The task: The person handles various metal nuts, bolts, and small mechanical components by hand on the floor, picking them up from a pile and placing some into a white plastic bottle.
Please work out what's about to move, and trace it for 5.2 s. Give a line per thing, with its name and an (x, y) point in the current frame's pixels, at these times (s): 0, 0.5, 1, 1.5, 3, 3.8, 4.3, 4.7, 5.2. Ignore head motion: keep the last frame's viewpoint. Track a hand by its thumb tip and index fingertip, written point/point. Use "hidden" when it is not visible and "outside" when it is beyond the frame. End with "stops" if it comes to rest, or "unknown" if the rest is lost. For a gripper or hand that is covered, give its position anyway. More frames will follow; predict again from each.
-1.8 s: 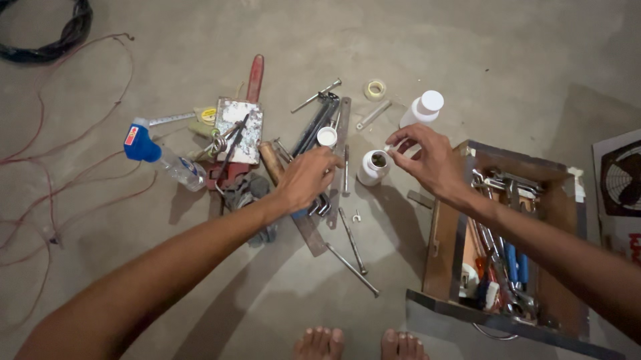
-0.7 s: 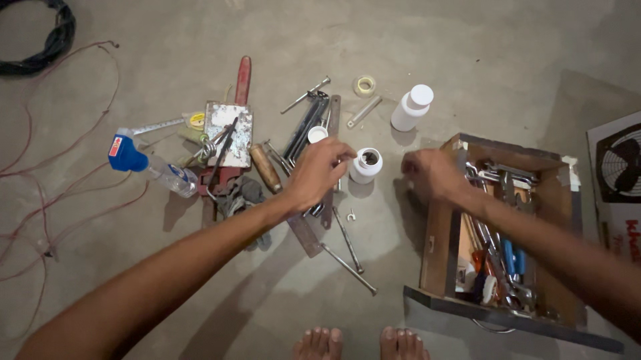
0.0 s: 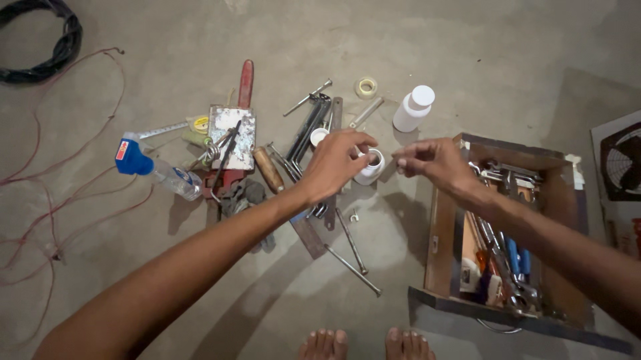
white plastic bottle: (370, 168) (370, 166) (377, 161) (383, 164) (379, 175) (380, 176) (384, 173) (385, 171) (393, 172)
white bottle cap: (319, 137) (319, 137) (319, 137) (319, 137) (319, 137) (319, 137) (368, 144) (377, 153) (392, 168)
gray cloth rag: (246, 202) (246, 202) (246, 202) (246, 202) (246, 202) (253, 150) (270, 149) stops
left hand: (371, 158)/(373, 143) (366, 155)/(363, 152) (365, 162)/(373, 154) (332, 146)/(336, 131) (287, 169)/(276, 152) (194, 99)/(208, 108) (354, 157)/(368, 147) (366, 157)/(370, 155) (374, 181)/(390, 158)
right hand: (401, 162)/(395, 158) (373, 186)/(374, 144) (369, 181)/(371, 150) (374, 180)/(381, 154) (374, 188)/(383, 164) (378, 190)/(383, 165) (379, 191)/(388, 162) (405, 179)/(407, 153) (387, 188)/(399, 154)

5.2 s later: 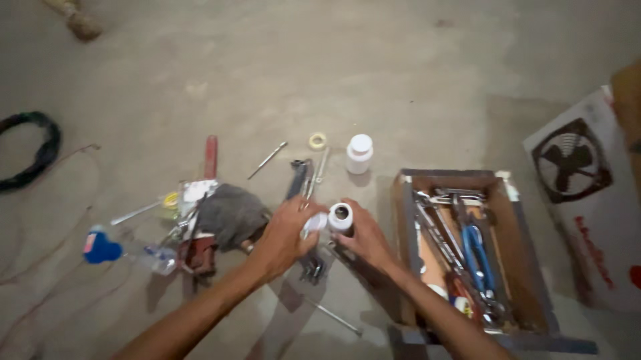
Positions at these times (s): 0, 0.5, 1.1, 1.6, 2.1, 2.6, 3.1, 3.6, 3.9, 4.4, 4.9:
white plastic bottle: (340, 219) (349, 222) (355, 224) (353, 219) (347, 216) (394, 153) (376, 158) (382, 154) (389, 164) (378, 157) (378, 157)
white bottle cap: (316, 222) (350, 217) (356, 220) (353, 215) (344, 211) (409, 140) (381, 148) (387, 144) (394, 154) (380, 145) (380, 145)
slim metal rod tool: (353, 268) (353, 268) (353, 268) (353, 268) (353, 268) (353, 268) (353, 268) (353, 268) (353, 268) (353, 268) (334, 239)
left hand: (316, 233)/(325, 210) (346, 228)/(359, 205) (356, 220)/(349, 211) (337, 226)/(345, 199) (335, 225)/(333, 208) (315, 235)/(316, 215) (342, 210)/(333, 182) (353, 180)/(343, 153) (334, 209)/(336, 192) (315, 240)/(318, 226) (273, 258)/(267, 248)
right hand: (339, 234)/(343, 202) (342, 232)/(343, 207) (345, 233)/(349, 210) (340, 232)/(345, 205) (337, 230)/(342, 206) (383, 165)/(398, 146) (372, 168)/(384, 147) (385, 167)/(394, 147) (391, 188)/(407, 168) (344, 256)/(349, 242) (349, 245)/(348, 251)

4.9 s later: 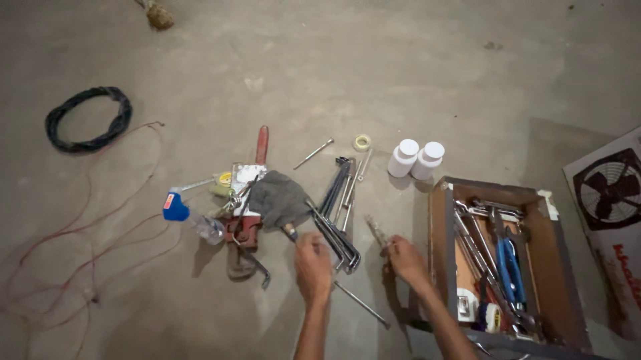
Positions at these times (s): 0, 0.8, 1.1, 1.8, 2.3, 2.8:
gray cloth rag: (279, 200) (377, 232) (375, 214) (316, 230) (316, 214) (364, 210)
slim metal rod tool: (379, 234) (381, 200) (368, 206) (338, 219) (381, 217) hidden
left hand: (323, 243)/(318, 234) (407, 226)/(401, 219) (366, 210)/(351, 199) (321, 206)/(313, 202) (315, 196)/(307, 192) (358, 217)/(361, 203)
right hand: (389, 243)/(386, 249) (393, 225)/(378, 219) (366, 245)/(365, 234) (359, 247)/(351, 226) (365, 233)/(370, 218) (377, 213)/(373, 212)

